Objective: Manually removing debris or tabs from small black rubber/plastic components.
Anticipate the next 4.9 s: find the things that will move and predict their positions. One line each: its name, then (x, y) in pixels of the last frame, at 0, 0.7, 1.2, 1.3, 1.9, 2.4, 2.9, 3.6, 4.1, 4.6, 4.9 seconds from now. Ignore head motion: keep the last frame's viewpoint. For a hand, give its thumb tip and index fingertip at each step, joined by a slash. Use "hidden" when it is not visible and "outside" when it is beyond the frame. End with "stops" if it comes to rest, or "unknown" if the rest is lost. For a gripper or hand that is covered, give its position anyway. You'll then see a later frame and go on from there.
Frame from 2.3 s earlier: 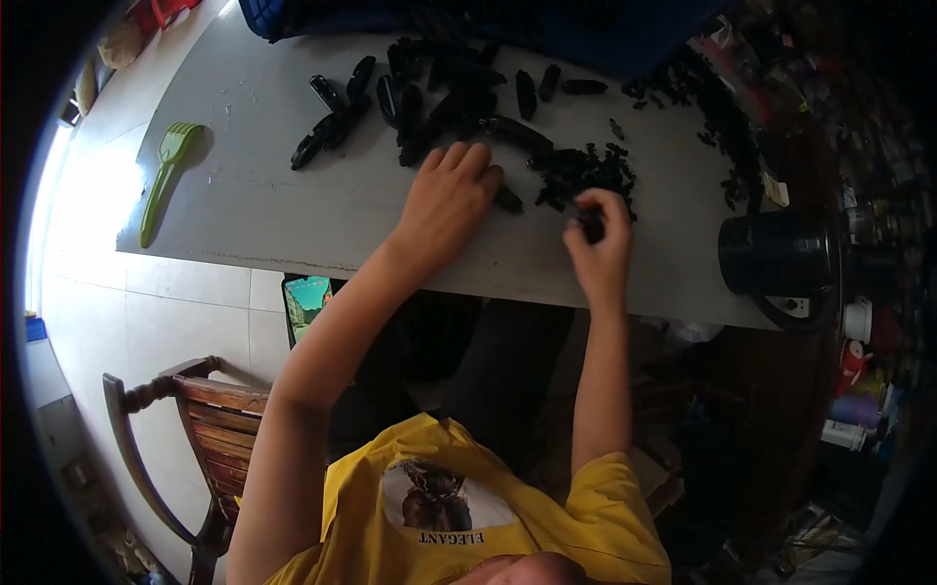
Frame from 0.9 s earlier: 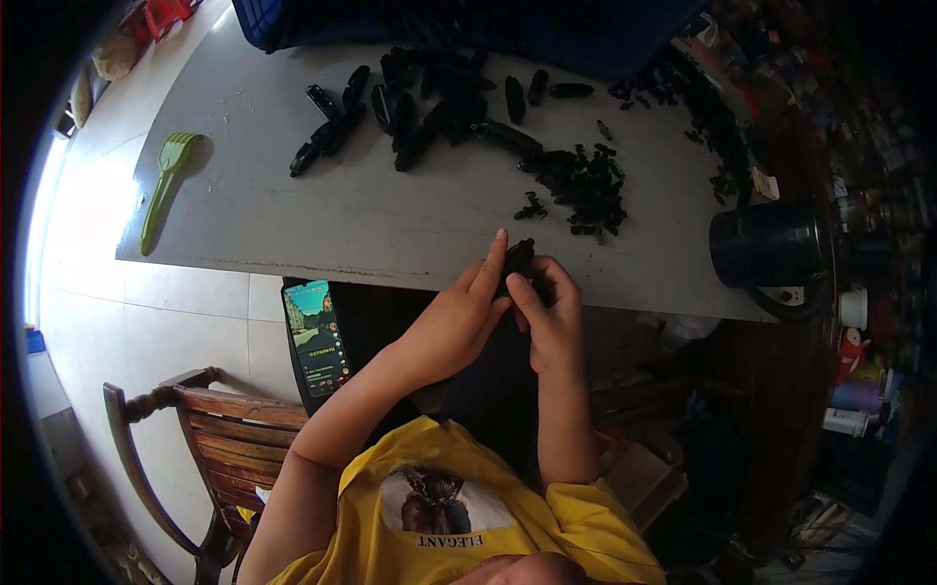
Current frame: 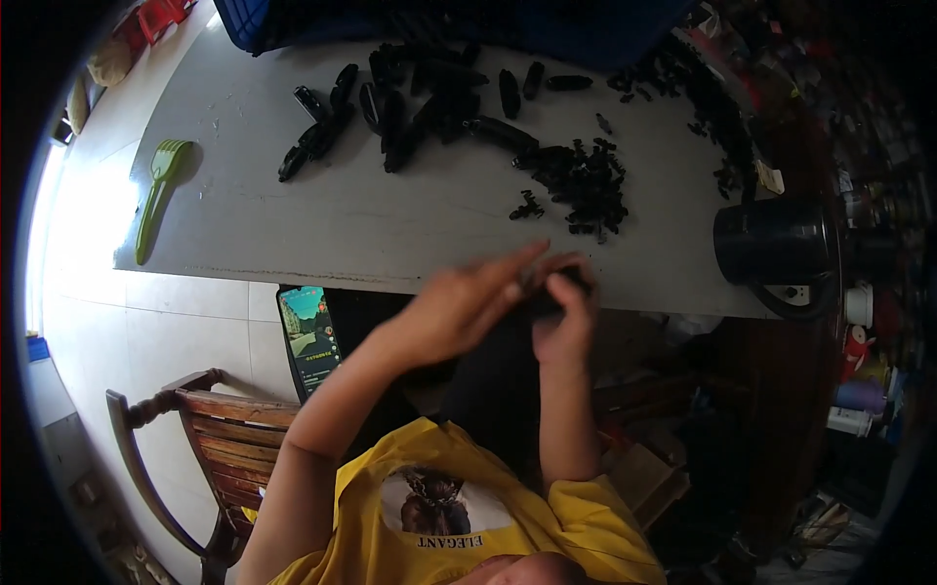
black oblong plastic component: (550, 295) (562, 244) (541, 249) (542, 250) (551, 254) hidden hidden hidden hidden hidden hidden
black oblong plastic component: (486, 127) (468, 167) (486, 184) (484, 185) (507, 227) hidden hidden hidden hidden hidden hidden
black oblong plastic component: (331, 132) (331, 132) (331, 132) (331, 132) (331, 132) (331, 132) (342, 160) (448, 253) (473, 278) (563, 291) hidden
left hand: (507, 299)/(538, 244) (457, 170)/(473, 167) (469, 193)/(487, 181) (466, 192)/(486, 178) (496, 258)/(502, 197) (373, 216)/(386, 187) (334, 174)/(326, 155) (427, 262)/(444, 233) (465, 317)/(470, 243) (339, 194)/(339, 155) (311, 163)/(304, 140)
right hand: (555, 274)/(557, 269) (536, 205)/(537, 206) (523, 217)/(529, 215) (524, 218)/(528, 216) (511, 241)/(513, 224) (460, 308)/(458, 280) (499, 228)/(502, 227) (457, 283)/(459, 279) (478, 297)/(478, 277) (586, 295)/(574, 273) (592, 243)/(590, 232)

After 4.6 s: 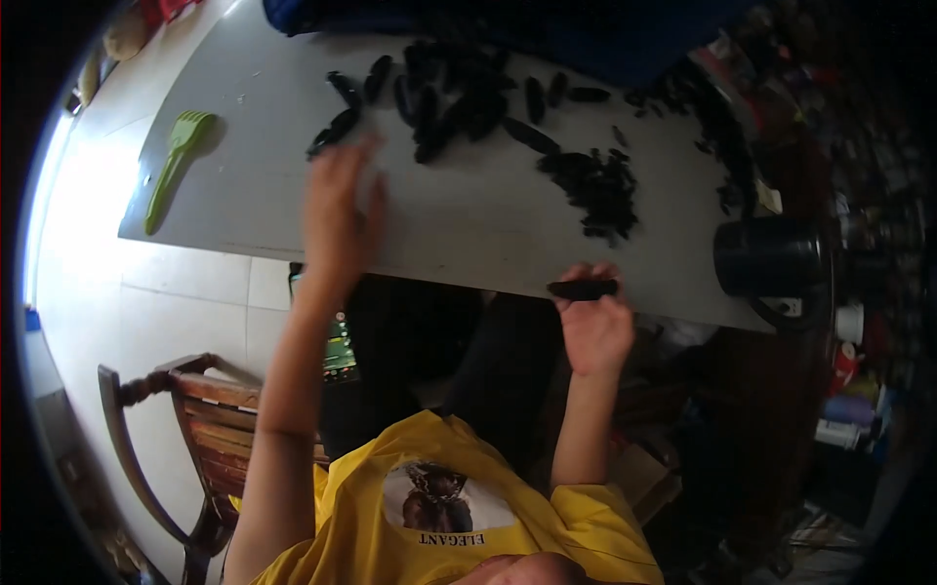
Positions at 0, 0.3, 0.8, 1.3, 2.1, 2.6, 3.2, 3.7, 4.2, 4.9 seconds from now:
black oblong plastic component: (334, 132) (346, 128) (470, 245) (497, 252) (628, 305) (607, 285) hidden hidden hidden hidden
black oblong plastic component: (531, 136) (531, 136) (531, 136) (531, 136) (541, 142) (523, 187) (551, 265) hidden hidden hidden
black oblong plastic component: hidden (565, 162) (565, 162) (565, 162) (565, 162) (565, 162) (565, 162) (572, 160) (519, 189) (517, 229)
left hand: (372, 178)/(377, 139) (343, 145)/(338, 122) (455, 253)/(467, 240) (480, 279)/(488, 236) (514, 141)/(542, 112) (508, 205)/(518, 190) (517, 297)/(546, 234) (557, 162)/(574, 132) (501, 198)/(517, 181) (512, 260)/(517, 216)
right hand: (604, 295)/(594, 274) (607, 248)/(606, 237) (600, 231)/(604, 236) (504, 284)/(506, 279) (664, 261)/(652, 263) (589, 245)/(590, 248) (536, 267)/(536, 260) (579, 259)/(577, 253) (597, 234)/(604, 228) (540, 264)/(539, 261)

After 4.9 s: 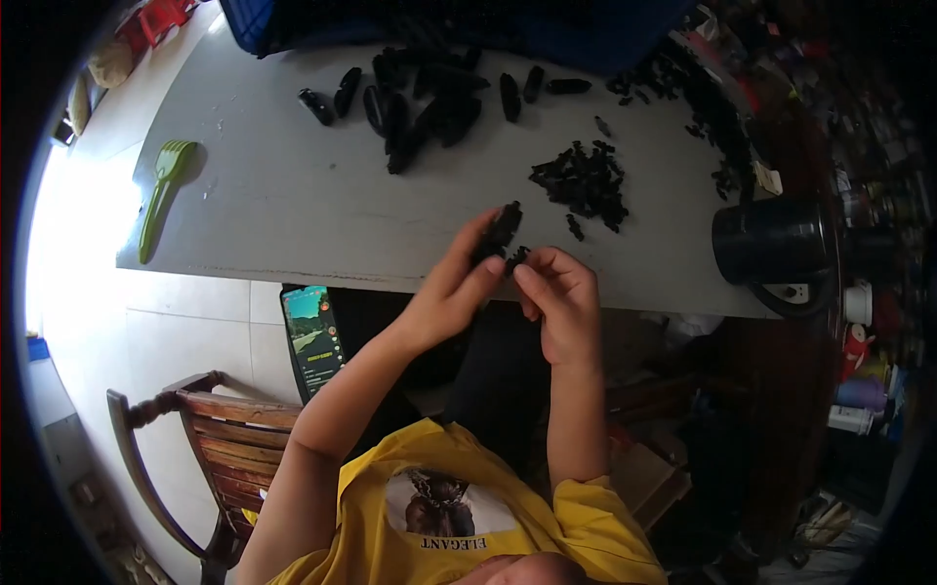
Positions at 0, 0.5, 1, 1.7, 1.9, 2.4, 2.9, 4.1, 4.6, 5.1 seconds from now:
black oblong plastic component: (499, 233) (545, 287) (629, 261) (567, 280) (557, 302) (515, 321) (512, 335) hidden hidden hidden
black oblong plastic component: hidden hidden hidden (437, 198) (442, 221) (477, 287) (461, 305) (608, 233) (601, 236) hidden
black oblong plastic component: hidden hidden hidden hidden hidden (355, 230) (355, 230) (356, 253) (394, 294) (444, 304)
left hand: (495, 265)/(499, 219) (516, 317)/(543, 257) (468, 122)/(475, 76) (418, 211)/(425, 181) (428, 222)/(433, 202) (471, 327)/(476, 252) (458, 352)/(468, 273) (354, 265)/(343, 249) (389, 305)/(393, 285) (439, 344)/(431, 273)
right hand: (524, 267)/(524, 264) (545, 285)/(543, 279) (601, 250)/(608, 247) (531, 275)/(536, 274) (526, 287)/(528, 285) (484, 313)/(484, 293) (470, 331)/(487, 312) (594, 199)/(605, 205) (585, 202)/(593, 205) (452, 337)/(455, 329)

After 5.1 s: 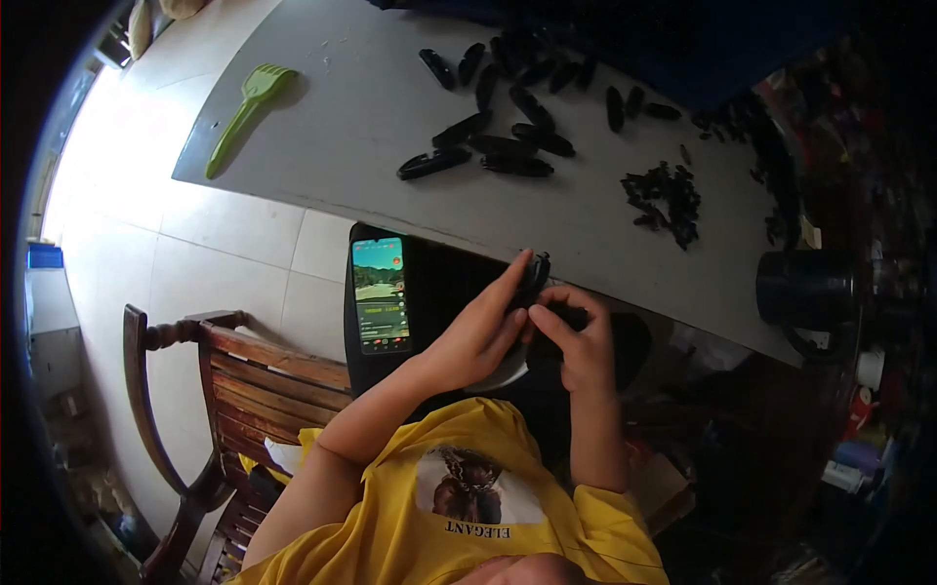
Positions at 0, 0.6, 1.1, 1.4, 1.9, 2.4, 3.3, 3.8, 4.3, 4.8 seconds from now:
black oblong plastic component: (433, 162) (433, 162) (433, 162) (416, 170) (490, 229) (538, 261) (547, 278) (551, 282) (578, 303) (659, 237)
black oblong plastic component: (517, 165) (517, 165) (517, 165) (517, 165) (517, 165) (517, 165) (517, 165) (517, 165) (517, 165) (519, 184)
left hand: (517, 316)/(525, 248) (512, 327)/(518, 262) (458, 255)/(465, 212) (435, 184)/(415, 161) (480, 244)/(485, 216) (522, 290)/(532, 236) (534, 312)/(543, 248) (540, 318)/(547, 256) (547, 327)/(574, 275) (506, 186)/(516, 162)
right hand: (532, 312)/(535, 305) (531, 320)/(534, 306) (541, 316)/(546, 296) (633, 217)/(638, 218) (630, 245)/(636, 241) (540, 284)/(542, 282) (553, 300)/(554, 301) (554, 306)/(559, 300) (582, 313)/(580, 290) (640, 230)/(643, 217)

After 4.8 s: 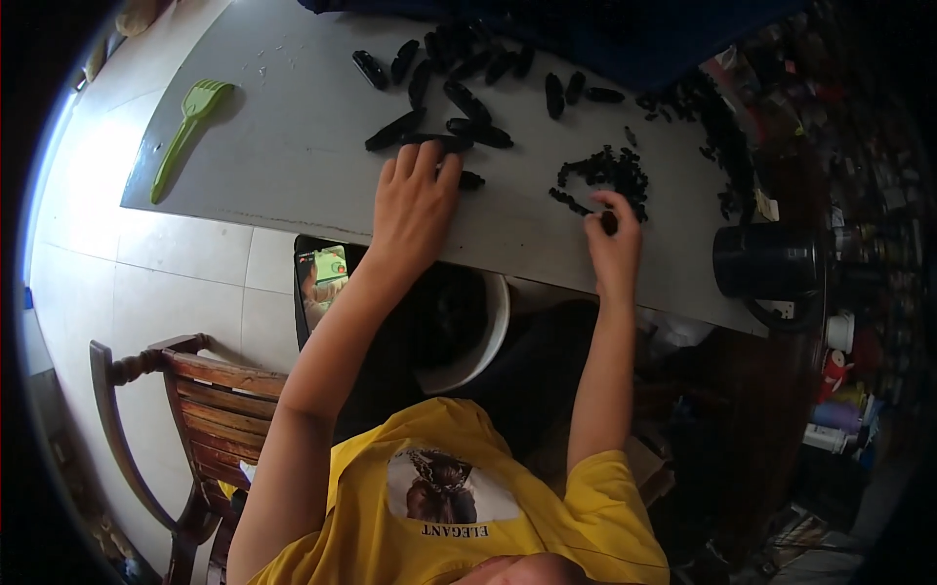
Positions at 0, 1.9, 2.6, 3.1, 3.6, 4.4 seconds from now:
black oblong plastic component: (460, 180) (589, 259) (539, 276) (544, 289) hidden hidden
black oblong plastic component: (436, 142) (451, 153) (478, 222) (509, 255) (505, 303) hidden
black oblong plastic component: (395, 129) (395, 129) (395, 129) (395, 129) (395, 129) (448, 198)
left hand: (446, 182)/(455, 157) (433, 161)/(440, 127) (468, 241)/(478, 213) (495, 297)/(500, 230) (465, 302)/(492, 259) (442, 209)/(445, 196)
right hand: (589, 217)/(591, 203) (594, 208)/(589, 209) (501, 267)/(504, 264) (511, 280)/(507, 270) (490, 313)/(496, 284) (552, 174)/(566, 184)

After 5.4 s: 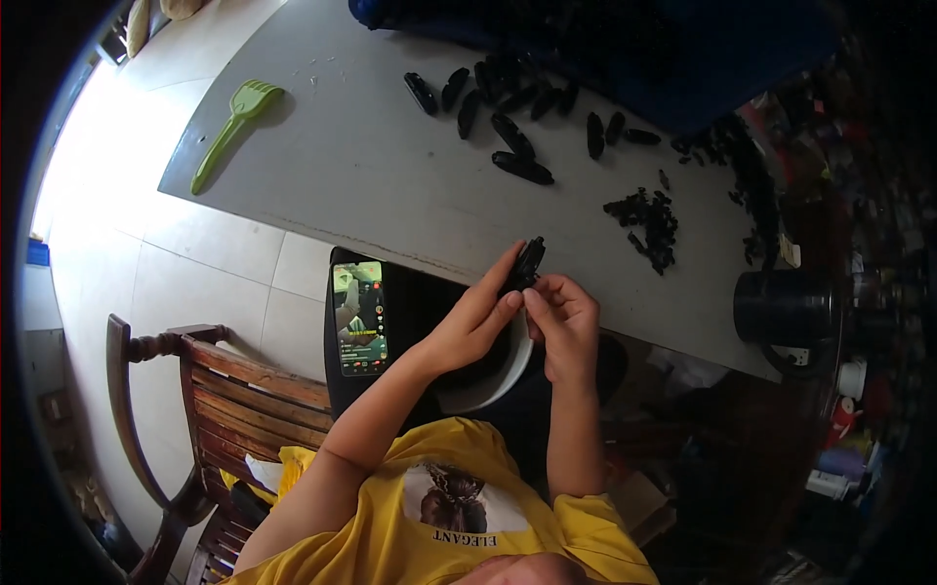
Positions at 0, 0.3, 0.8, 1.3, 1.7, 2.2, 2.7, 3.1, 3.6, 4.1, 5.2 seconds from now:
black oblong plastic component: (526, 265) (557, 295) (633, 251) (634, 258) (590, 287) (579, 302) hidden hidden hidden hidden hidden
black oblong plastic component: (523, 167) (523, 167) (526, 180) (528, 230) (544, 243) (558, 261) (619, 307) (644, 251) (617, 277) (581, 328) hidden
black oblong plastic component: (512, 136) (512, 136) (512, 136) (512, 136) (512, 136) (512, 136) (512, 136) (524, 172) (540, 262) (544, 267) hidden
left hand: (517, 297)/(520, 245) (533, 323)/(551, 272) (506, 188)/(517, 166) (521, 247)/(526, 210) (537, 263)/(542, 229) (544, 297)/(554, 234) (535, 247)/(561, 200) (501, 179)/(512, 156) (520, 252)/(531, 257) (538, 291)/(538, 250) (481, 120)/(470, 72)
right hand: (531, 290)/(533, 288) (543, 299)/(546, 292) (623, 256)/(627, 242) (609, 248)/(616, 255) (553, 281)/(555, 279) (562, 284)/(564, 279) (639, 287)/(627, 292) (635, 219)/(638, 225) (600, 270)/(610, 270) (554, 316)/(555, 314) (557, 331)/(558, 309)

